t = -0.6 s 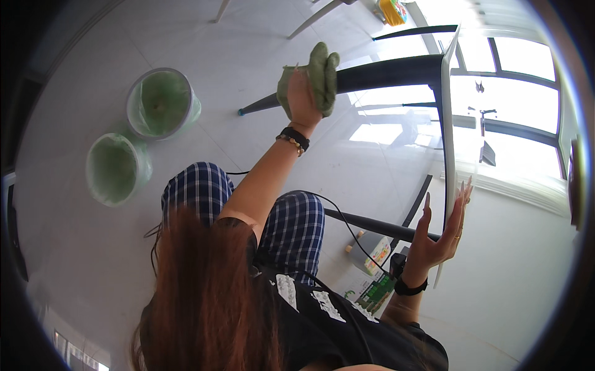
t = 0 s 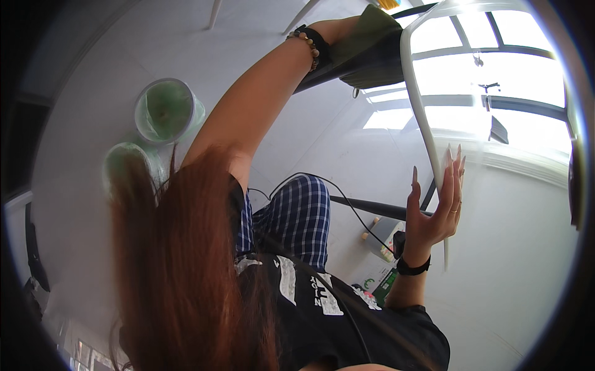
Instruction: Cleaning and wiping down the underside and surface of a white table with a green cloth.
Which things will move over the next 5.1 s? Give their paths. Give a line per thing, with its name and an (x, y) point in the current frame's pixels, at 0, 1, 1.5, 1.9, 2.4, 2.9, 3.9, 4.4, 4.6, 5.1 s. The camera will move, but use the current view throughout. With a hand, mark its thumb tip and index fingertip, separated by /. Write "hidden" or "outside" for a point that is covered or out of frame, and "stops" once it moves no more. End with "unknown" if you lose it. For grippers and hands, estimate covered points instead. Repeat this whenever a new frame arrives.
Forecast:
green cloth: (374, 46) (253, 98) (318, 70) (331, 62) (258, 90) (278, 84) (350, 58) (314, 70) (287, 83) (253, 104)
left hand: (389, 33)/(389, 40) (263, 90)/(268, 92) (342, 76)/(326, 52) (356, 57)/(344, 29) (261, 83)/(264, 79) (285, 85)/(277, 72) (358, 52)/(374, 24) (341, 81)/(320, 50) (307, 89)/(289, 68) (264, 107)/(258, 97)
right hand: (423, 182)/(447, 168) (425, 196)/(462, 190) (422, 193)/(458, 176) (424, 192)/(452, 175) (422, 193)/(455, 180) (425, 191)/(457, 179) (423, 183)/(451, 171) (437, 188)/(458, 179) (446, 197)/(471, 194) (443, 213)/(472, 207)

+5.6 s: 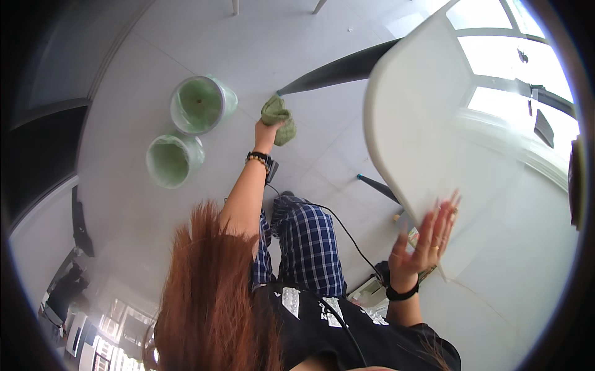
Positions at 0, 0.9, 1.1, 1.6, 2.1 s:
green cloth: (279, 120) (505, 264) (464, 236) (455, 279) (432, 296)
right hand: (413, 235)/(438, 214) (426, 199)/(361, 194) (459, 217)/(412, 204) (464, 280)/(452, 255) (444, 298)/(434, 288)

